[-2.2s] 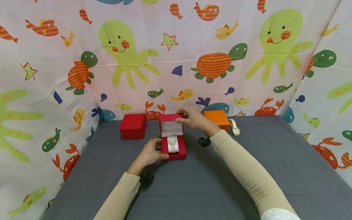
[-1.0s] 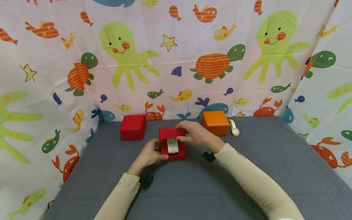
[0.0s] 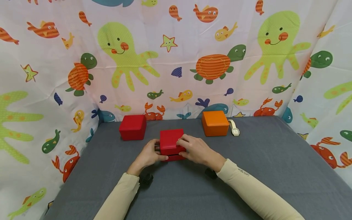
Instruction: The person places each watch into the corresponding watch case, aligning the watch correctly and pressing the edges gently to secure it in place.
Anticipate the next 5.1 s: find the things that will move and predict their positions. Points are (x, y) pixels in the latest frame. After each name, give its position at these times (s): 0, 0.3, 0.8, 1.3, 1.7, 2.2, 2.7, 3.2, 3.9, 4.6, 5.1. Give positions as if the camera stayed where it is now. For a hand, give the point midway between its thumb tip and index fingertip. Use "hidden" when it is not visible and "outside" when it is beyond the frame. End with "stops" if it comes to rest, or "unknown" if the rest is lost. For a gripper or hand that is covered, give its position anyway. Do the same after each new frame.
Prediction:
red watch box: (173, 145) (173, 146) (173, 146) (173, 146) (172, 141) (170, 132) (170, 127) stops
left hand: (167, 149) (167, 149) (167, 149) (165, 148) (164, 143) (163, 133) (163, 128) (164, 128) (167, 134) (192, 139) (203, 133)
right hand: (179, 150) (180, 151) (182, 147) (184, 145) (182, 140) (180, 131) (180, 126) (180, 125) (187, 130) (202, 134) (217, 127)

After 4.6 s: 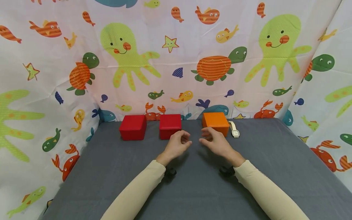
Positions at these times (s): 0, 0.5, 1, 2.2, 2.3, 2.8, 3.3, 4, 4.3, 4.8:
orange watch box: (216, 124) (216, 124) (216, 125) (216, 125) (216, 125) (213, 127) (209, 130) (205, 136) stops
left hand: (192, 139) (203, 134) (206, 128) (209, 126) (209, 126) (205, 128) (201, 132) (196, 138) (195, 139) (195, 141)
right hand: (201, 134) (217, 128) (222, 122) (223, 123) (223, 123) (220, 127) (216, 131) (211, 137) (211, 138) (213, 141)

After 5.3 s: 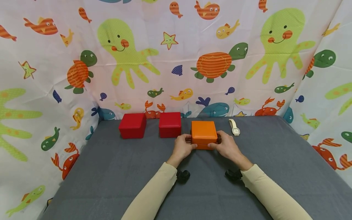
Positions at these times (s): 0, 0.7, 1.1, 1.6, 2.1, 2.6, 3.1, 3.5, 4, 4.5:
right hand: (212, 139) (210, 137) (208, 140) (209, 140) (211, 139) (210, 131) (210, 118) (209, 111) (210, 110) (217, 109)

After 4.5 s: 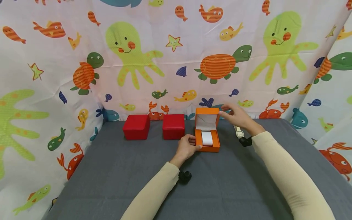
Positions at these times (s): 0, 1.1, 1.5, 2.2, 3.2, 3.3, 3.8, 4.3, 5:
white watch cushion: (207, 139) (207, 138) (208, 138) (207, 138) (208, 132) (208, 132) (204, 137) (199, 140) (193, 140)
cream square-faced watch: (239, 133) (239, 133) (239, 132) (239, 132) (234, 126) (232, 126) (227, 127) (216, 134) (203, 135)
left hand: (199, 141) (211, 136) (210, 137) (209, 137) (209, 132) (209, 131) (205, 135) (200, 139) (195, 139)
right hand: (220, 110) (241, 123) (242, 126) (241, 130) (233, 126) (232, 125) (228, 126) (218, 133) (204, 133)

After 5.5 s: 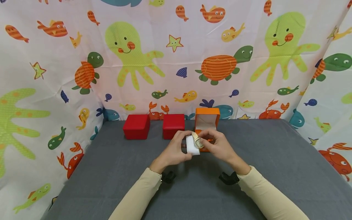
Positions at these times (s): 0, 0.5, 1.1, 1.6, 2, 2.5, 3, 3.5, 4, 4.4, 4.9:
white watch cushion: (193, 145) (190, 142) (189, 140) (189, 139) (188, 138) (190, 142) (190, 143) (190, 144) (191, 143) (192, 144) (195, 145)
left hand: (193, 144) (191, 141) (190, 138) (190, 137) (189, 136) (189, 140) (190, 141) (190, 141) (190, 142) (191, 142) (194, 144)
right hand: (200, 138) (197, 140) (196, 140) (197, 138) (198, 139) (197, 142) (198, 145) stops

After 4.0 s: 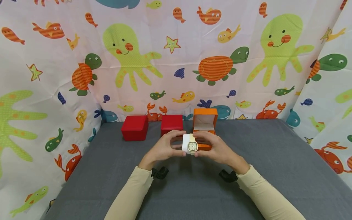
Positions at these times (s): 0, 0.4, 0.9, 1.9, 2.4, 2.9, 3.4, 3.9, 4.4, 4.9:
white watch cushion: (189, 144) (189, 144) (192, 145) (192, 145) (194, 146) (195, 147) (195, 144) (201, 138) (207, 135) (206, 136)
cream square-faced watch: (193, 146) (193, 146) (192, 147) (193, 145) (195, 143) (196, 144) (196, 141) (202, 135) (207, 132) (206, 133)
left hand: (188, 142) (189, 142) (192, 144) (192, 143) (194, 145) (195, 146) (194, 144) (201, 136) (206, 134) (205, 135)
right hand: (195, 144) (194, 145) (194, 145) (194, 146) (196, 142) (197, 143) (197, 143) (204, 137) (209, 133) (208, 135)

